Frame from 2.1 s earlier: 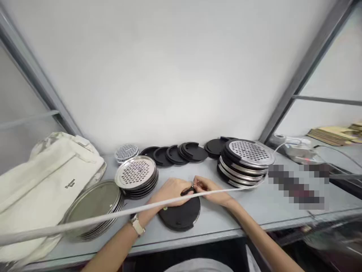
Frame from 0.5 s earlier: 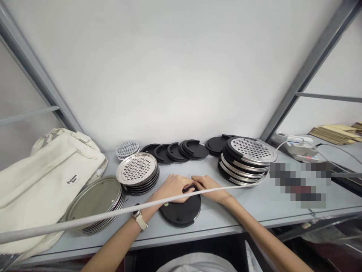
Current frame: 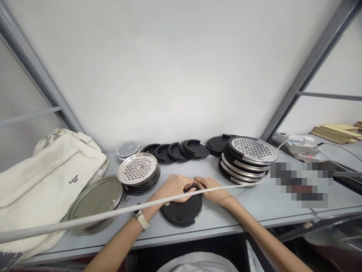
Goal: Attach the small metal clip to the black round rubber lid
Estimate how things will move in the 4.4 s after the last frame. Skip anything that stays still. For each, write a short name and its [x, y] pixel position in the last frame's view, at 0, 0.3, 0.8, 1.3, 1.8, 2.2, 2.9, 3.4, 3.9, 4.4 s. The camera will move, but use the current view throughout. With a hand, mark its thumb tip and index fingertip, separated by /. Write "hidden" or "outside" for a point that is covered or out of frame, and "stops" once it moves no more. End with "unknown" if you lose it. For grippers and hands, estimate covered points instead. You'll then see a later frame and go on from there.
right hand: [196, 183]/[197, 190] [195, 183]/[197, 191] [196, 182]/[199, 191] [196, 183]/[200, 192] [196, 184]/[202, 189] [195, 182]/[200, 190] [195, 183]/[198, 191] [196, 185]/[198, 191] [196, 185]/[199, 193] [202, 183]/[209, 192]

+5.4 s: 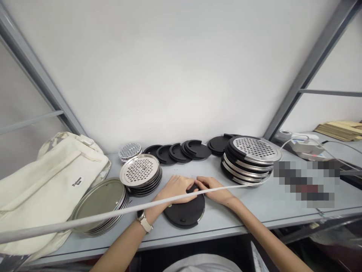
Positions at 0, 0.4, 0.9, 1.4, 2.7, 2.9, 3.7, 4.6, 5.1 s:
left hand: [195, 191]/[190, 190] [194, 190]/[191, 188] [196, 191]/[195, 186] [196, 191]/[196, 186] [197, 191]/[192, 189] [197, 191]/[192, 189] [196, 190]/[200, 184] [198, 191]/[201, 182] [199, 191]/[202, 186]
right hand: [197, 181]/[199, 190] [197, 183]/[200, 191] [201, 188]/[205, 193] stops

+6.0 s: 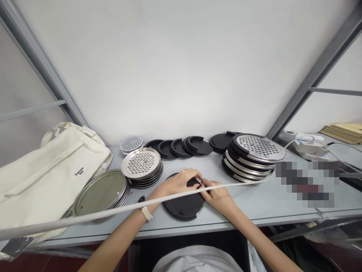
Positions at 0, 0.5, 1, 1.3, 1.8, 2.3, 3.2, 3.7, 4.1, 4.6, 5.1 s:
left hand: [199, 186]/[203, 181] [198, 187]/[203, 181] [198, 186]/[204, 181] [197, 186]/[203, 182] [198, 187]/[203, 181] [198, 187]/[203, 180] [198, 188]/[204, 181] [198, 187]/[204, 181] [199, 187]/[204, 180] [200, 187]/[202, 179] [195, 188]/[189, 188]
right hand: [201, 185]/[198, 184] [201, 185]/[201, 190] [201, 186]/[201, 190] [202, 185]/[201, 190] [202, 187]/[201, 190] [202, 187]/[200, 189] [202, 186]/[202, 192] [202, 187]/[202, 191] [204, 187]/[202, 188] [201, 180]/[203, 188] [199, 175]/[205, 185]

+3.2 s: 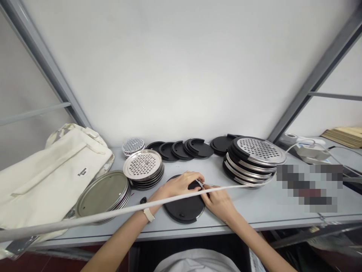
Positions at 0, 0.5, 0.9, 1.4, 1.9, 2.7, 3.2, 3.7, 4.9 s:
left hand: [199, 190]/[205, 184] [199, 189]/[205, 183] [200, 189]/[205, 182] [201, 189]/[202, 182] [195, 190]/[190, 190] [197, 189]/[191, 191] [197, 189]/[192, 190] [196, 189]/[189, 190] [197, 189]/[189, 191]
right hand: [203, 189]/[203, 194] [203, 189]/[202, 193] [205, 190]/[203, 190] [202, 183]/[204, 190] [200, 178]/[206, 187] [205, 179]/[208, 186] [198, 179]/[201, 187] [199, 180]/[204, 189] [199, 180]/[204, 185]

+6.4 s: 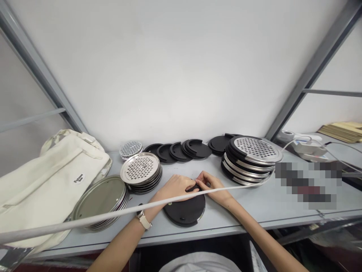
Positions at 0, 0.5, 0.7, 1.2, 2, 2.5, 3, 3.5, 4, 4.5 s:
small metal clip: [196, 182] [196, 183] [197, 183] [196, 183] [196, 183] [197, 184] [197, 184] [204, 182] [198, 184] [198, 183]

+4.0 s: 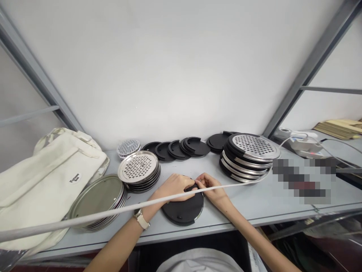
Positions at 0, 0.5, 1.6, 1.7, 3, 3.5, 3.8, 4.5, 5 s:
right hand: [196, 181]/[198, 184] [195, 180]/[202, 187] [198, 184]/[201, 191] [198, 184]/[200, 191] [200, 187]/[204, 189] [201, 184]/[204, 191] [200, 185]/[203, 193] [200, 187]/[197, 191] [200, 187]/[199, 192]

